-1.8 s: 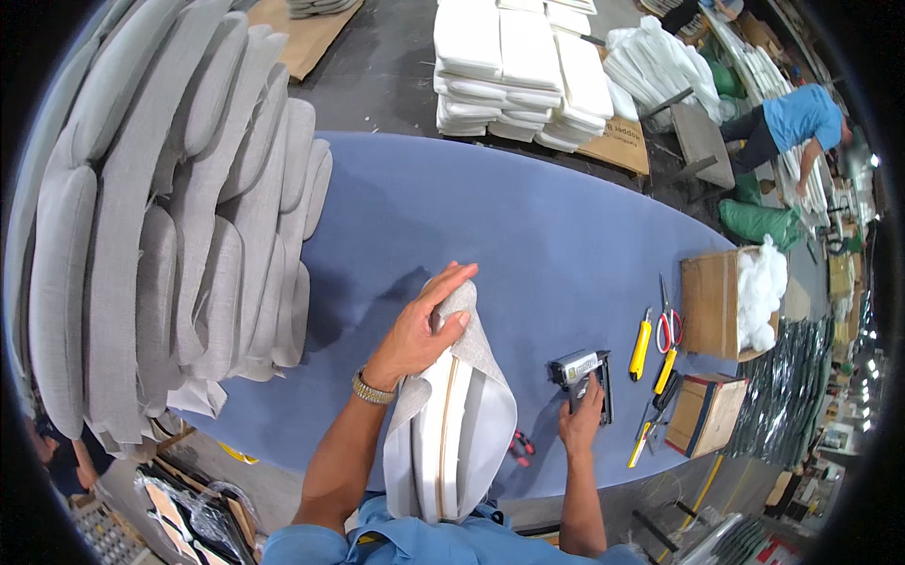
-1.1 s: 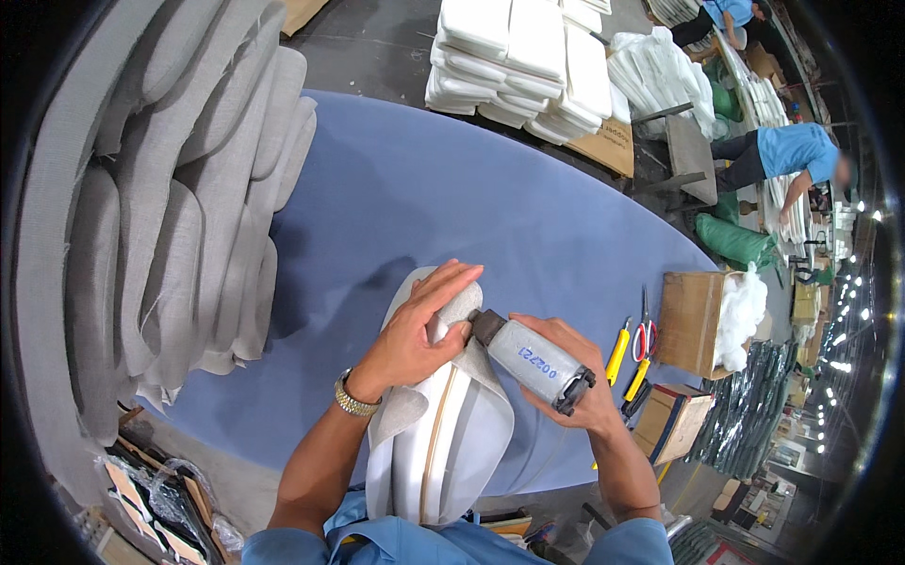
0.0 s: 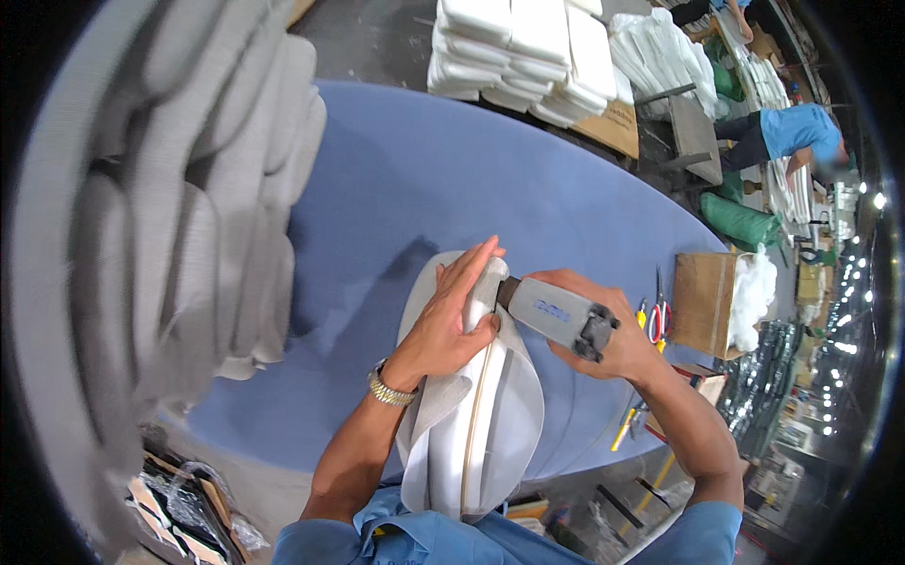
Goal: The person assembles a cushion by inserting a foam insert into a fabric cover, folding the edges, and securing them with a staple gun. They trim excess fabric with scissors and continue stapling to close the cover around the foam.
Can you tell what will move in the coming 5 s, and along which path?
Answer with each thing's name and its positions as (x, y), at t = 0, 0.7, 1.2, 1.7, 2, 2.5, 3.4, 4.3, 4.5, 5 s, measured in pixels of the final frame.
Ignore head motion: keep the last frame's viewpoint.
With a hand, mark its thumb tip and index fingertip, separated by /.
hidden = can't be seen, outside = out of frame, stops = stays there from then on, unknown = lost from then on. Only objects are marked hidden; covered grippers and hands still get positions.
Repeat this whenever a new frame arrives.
foam cushion with grey fabric cover: (471, 391) (399, 375) (553, 559) (511, 533) (520, 528) (439, 448) (454, 404) (418, 369) (410, 345) (399, 318)
silver pneumatic staple gun: (559, 314) (556, 370) (565, 389) stops
red and black pliers: (506, 436) (506, 436) (506, 436) (506, 436) (506, 436) (506, 436) (506, 436) (506, 436) (506, 436) (492, 408)
left hand: (486, 323)/(494, 240) (458, 248)/(418, 217) outside outside/(531, 551) outside/(591, 526) (372, 501)/(414, 408) (360, 435)/(376, 398) (299, 405)/(337, 376) (310, 405)/(345, 378) (358, 418)/(316, 366)
right hand: (549, 344)/(531, 280) (533, 388)/(555, 364) (725, 496)/(758, 460) (652, 428)/(544, 401) (633, 453)/(675, 329) (474, 470)/(477, 386) (427, 456)/(430, 409) (395, 453)/(406, 420) (437, 441)/(455, 415) (464, 409)/(487, 387)

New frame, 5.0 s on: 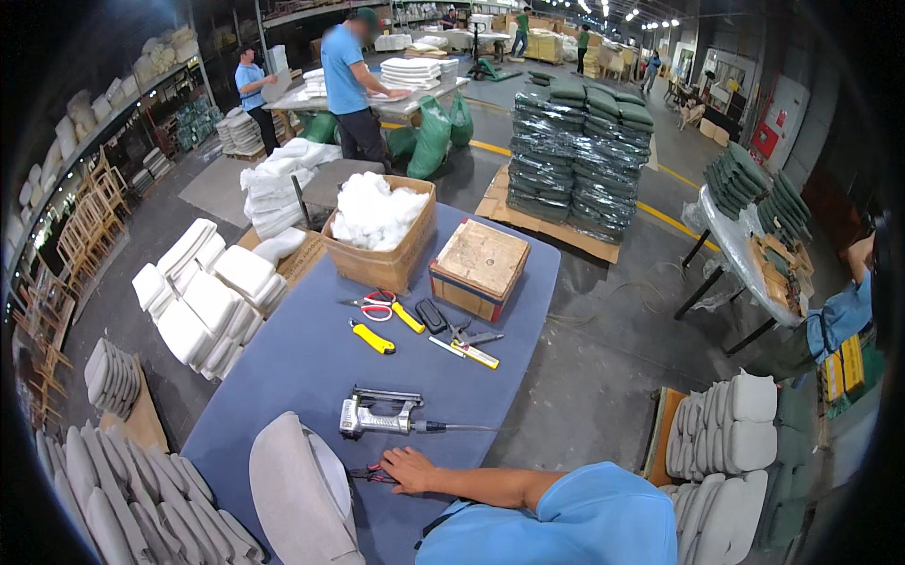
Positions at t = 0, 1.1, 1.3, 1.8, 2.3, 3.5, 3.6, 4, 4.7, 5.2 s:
foam cushion with grey fabric cover: (301, 494) (307, 480) (308, 481) (313, 482) (310, 482) (327, 492) (326, 494) (325, 489) (315, 495) (299, 507)
red and black pliers: (375, 473) (421, 381) stops
left hand: (345, 555)/(319, 556) (337, 498)/(330, 489) (336, 498)/(332, 487) (330, 503)/(330, 490) (325, 509)/(328, 493) (358, 553)/(377, 533) (357, 553)/(376, 532) (356, 549)/(379, 532) (341, 561)/(357, 558) outside/(343, 549)
right hand: (395, 489)/(382, 466) (394, 469)/(395, 460) (417, 468)/(420, 465) (418, 451)/(427, 460) (417, 451)/(426, 460) (383, 458)/(393, 465) (374, 474)/(385, 479) (349, 449)/(353, 450) (286, 401)/(302, 403) (304, 479)/(308, 483)

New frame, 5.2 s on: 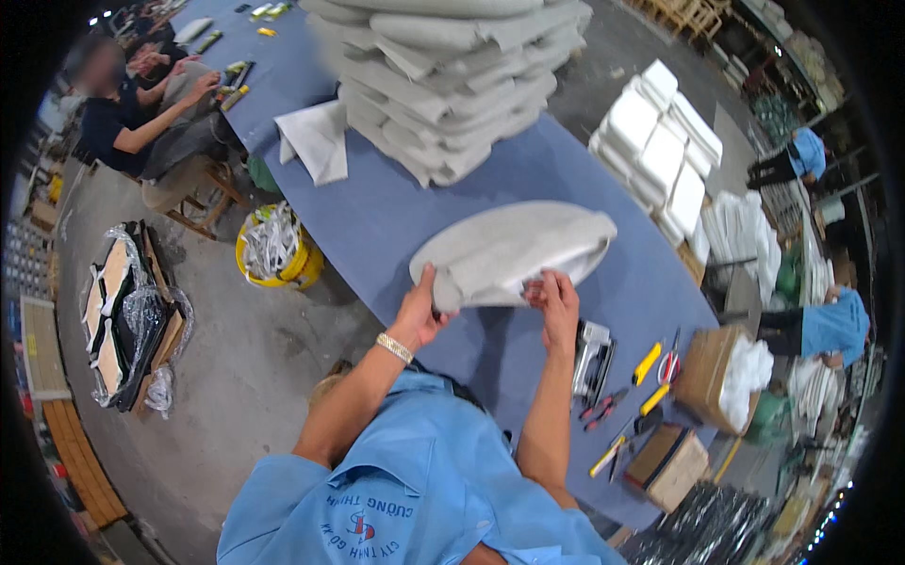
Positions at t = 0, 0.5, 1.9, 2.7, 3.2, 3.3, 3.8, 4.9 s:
foam cushion with grey fabric cover: (512, 254) (514, 250) (512, 304) (458, 296) (476, 289) (497, 288) (520, 281) (508, 280)
left hand: (427, 266)/(444, 280) (430, 256)/(448, 271) (431, 349)/(444, 266) (355, 315)/(358, 283) (430, 249)/(432, 238) (454, 264)/(453, 242) (505, 329)/(511, 271) (451, 331)/(458, 283)
right hand: (550, 276)/(541, 276) (477, 293)/(484, 289) (663, 320)/(649, 279) (519, 336)/(502, 339) (534, 302)/(527, 306) (552, 284)/(545, 289) (556, 262)/(544, 273) (558, 271)/(540, 280)

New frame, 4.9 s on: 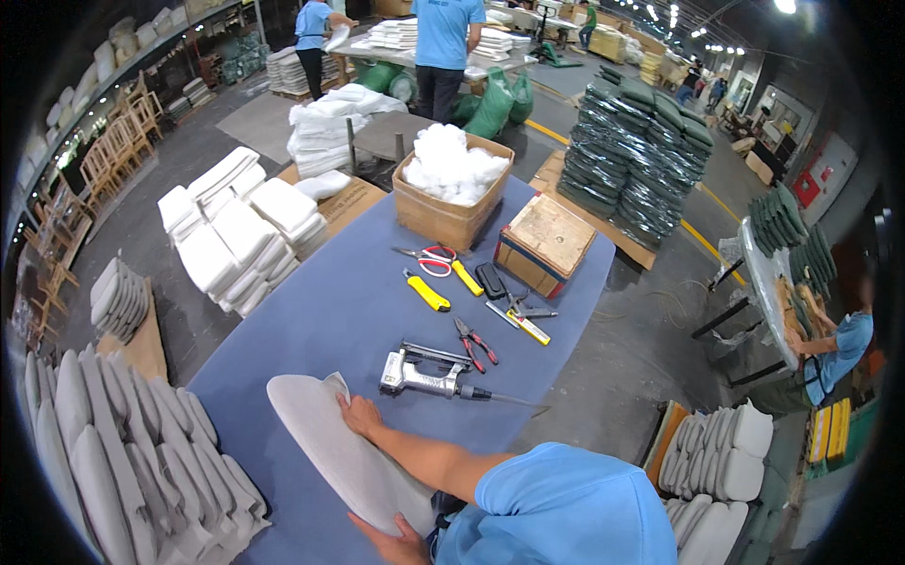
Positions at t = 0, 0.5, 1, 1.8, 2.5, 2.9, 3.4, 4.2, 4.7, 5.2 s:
foam cushion with grey fabric cover: (346, 455) (346, 449) (347, 458) (352, 441) (367, 451) (347, 451) (340, 468) (324, 517) (310, 532) (310, 524)
left hand: (397, 516)/(352, 513) (410, 513)/(355, 510) (307, 423)/(282, 400) (393, 505)/(348, 500) (324, 404)/(283, 381) (338, 456)/(295, 442) (355, 539)/(342, 534) outside outside outside
right hand: (336, 396)/(349, 406) (377, 442)/(384, 445) (377, 452)/(382, 451) (383, 433)/(390, 432) (356, 404)/(370, 409) (348, 405)/(359, 408) (379, 475)/(390, 469) (304, 557)/(320, 539) outside (373, 558)/outside

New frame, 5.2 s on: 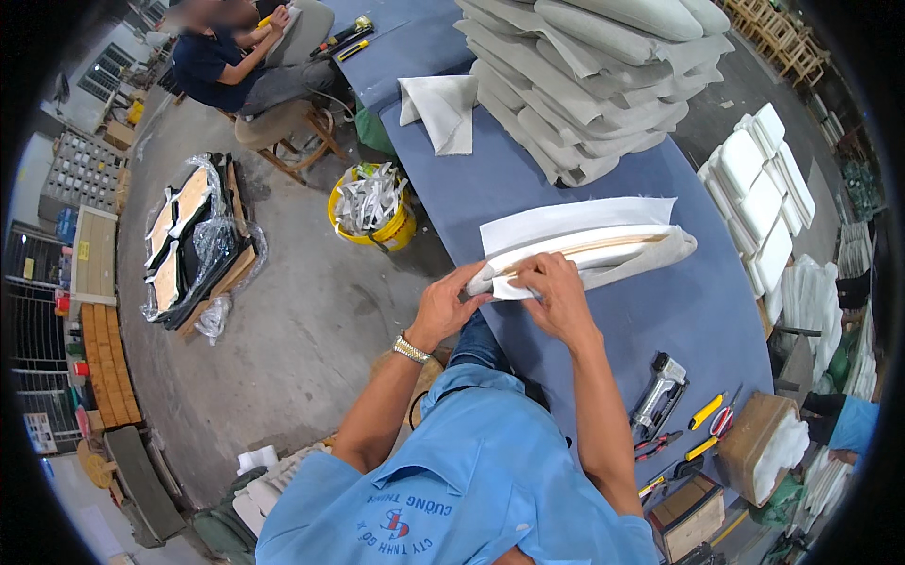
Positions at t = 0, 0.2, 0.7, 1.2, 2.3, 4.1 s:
foam cushion with grey fabric cover: (583, 247) (590, 266) (617, 279) (666, 290) (640, 293) (710, 298)
left hand: (490, 300)/(486, 261) (491, 298)/(498, 259) (530, 265)/(590, 235) (628, 304)/(655, 255) (605, 259)/(639, 218) (687, 268)/(726, 279)
right hand: (524, 300)/(515, 283) (531, 313)/(524, 294) (590, 289)/(599, 277) (645, 295)/(649, 296) (658, 345)/(661, 337) (702, 424)/(706, 420)

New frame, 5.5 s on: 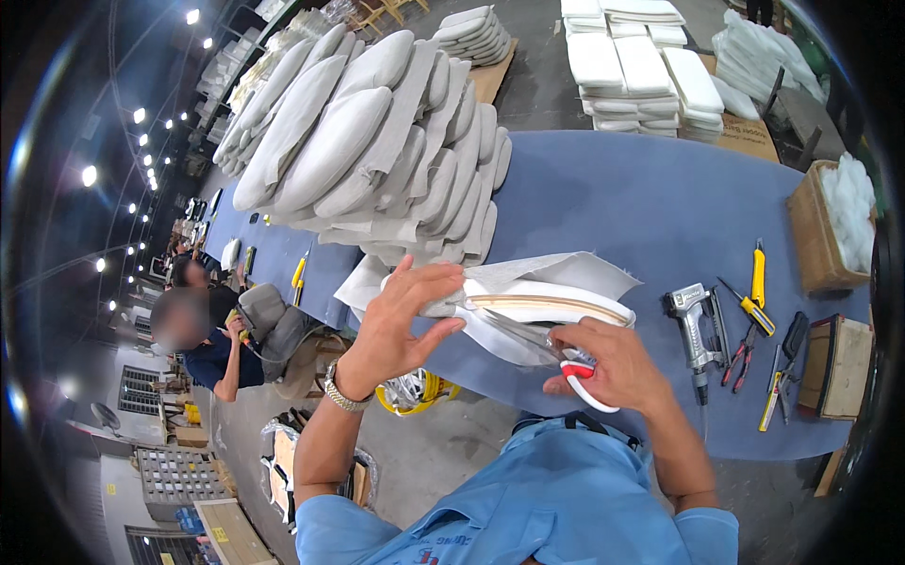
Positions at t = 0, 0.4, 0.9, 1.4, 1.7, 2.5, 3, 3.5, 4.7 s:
foam cushion with grey fabric cover: (523, 307) (510, 320) (515, 315) (509, 309) (510, 313) (516, 316) (517, 314) (513, 310) (499, 290)
red and white scissors: (563, 356) (537, 363) (545, 358) (507, 324) (524, 342) (540, 365) (548, 361) (551, 356) (544, 354)
left hand: (461, 326)/(462, 283) (449, 339)/(461, 326) (454, 316)/(450, 316) (460, 308)/(451, 312) (461, 309)/(455, 313) (473, 311)/(464, 315) (469, 297)/(465, 301) (463, 288)/(460, 289) (442, 278)/(427, 259)
right hand: (544, 394)/(557, 347) (535, 382)/(547, 340) (542, 381)/(544, 331) (550, 366)/(546, 321) (549, 366)/(543, 319) (545, 364)/(543, 320) (542, 359)/(541, 319) (537, 359)/(536, 316) (554, 345)/(558, 312)

